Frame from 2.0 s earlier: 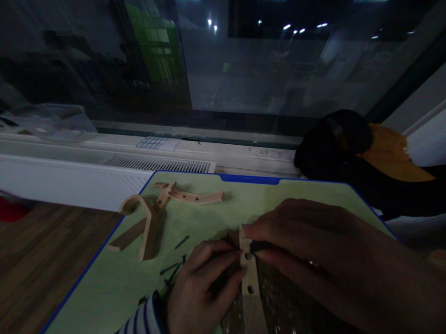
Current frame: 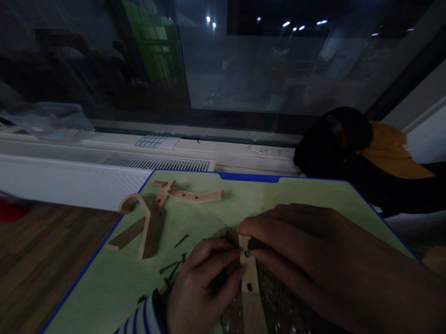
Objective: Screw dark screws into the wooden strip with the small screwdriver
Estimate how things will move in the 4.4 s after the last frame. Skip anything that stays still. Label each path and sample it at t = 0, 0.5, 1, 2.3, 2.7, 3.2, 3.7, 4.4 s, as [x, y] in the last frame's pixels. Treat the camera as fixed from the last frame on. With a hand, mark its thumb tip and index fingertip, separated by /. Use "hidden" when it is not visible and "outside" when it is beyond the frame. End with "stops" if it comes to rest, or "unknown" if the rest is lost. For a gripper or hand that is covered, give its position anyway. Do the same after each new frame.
small black screwdriver: [254, 244] [253, 246] [255, 238] [253, 250] [257, 234] [253, 248] [258, 231] [255, 240]
right hand: [268, 258]/[238, 244] [270, 256]/[233, 239] [265, 251]/[237, 237] [266, 257]/[230, 238] [262, 248]/[241, 229] [264, 258]/[230, 235] [263, 243]/[243, 218] [260, 255]/[245, 246]

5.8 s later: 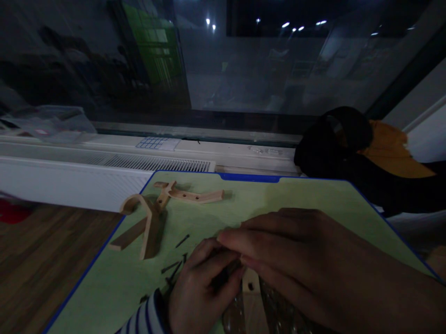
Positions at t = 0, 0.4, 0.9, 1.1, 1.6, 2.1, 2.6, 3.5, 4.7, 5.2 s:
small black screwdriver: hidden [254, 242] [254, 245] [255, 240] [256, 238] [269, 238] [262, 240] [260, 244] [260, 240] [260, 240]
dark screw: hidden [247, 254] [248, 254] [248, 255] [252, 265] [252, 250] [250, 256] stops
left hand: [237, 267]/[246, 253] [237, 268]/[245, 256] [238, 268]/[246, 255] [237, 268]/[246, 255] [237, 263]/[244, 251] [256, 262]/[253, 247] [256, 251]/[252, 250] [259, 253]/[256, 246] [256, 251]/[253, 243] [255, 250]/[251, 242]
right hand: [261, 260]/[221, 245] [261, 257]/[234, 241] [265, 259]/[234, 234] [261, 254]/[236, 233] [256, 253]/[240, 230] [271, 255]/[250, 225] [265, 258]/[248, 233] [269, 258]/[238, 233] [268, 254]/[246, 228] [267, 256]/[249, 232]

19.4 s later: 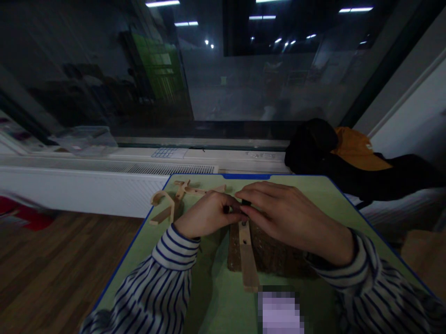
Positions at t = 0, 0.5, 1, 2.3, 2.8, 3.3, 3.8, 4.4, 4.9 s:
left hand: [244, 216]/[242, 216] [246, 217]/[243, 218] [245, 217]/[242, 216] [244, 216]/[244, 215] [245, 216]/[246, 215] [244, 217]/[244, 216] [244, 215]/[245, 215] [230, 213]/[238, 208] [234, 222]/[240, 222]

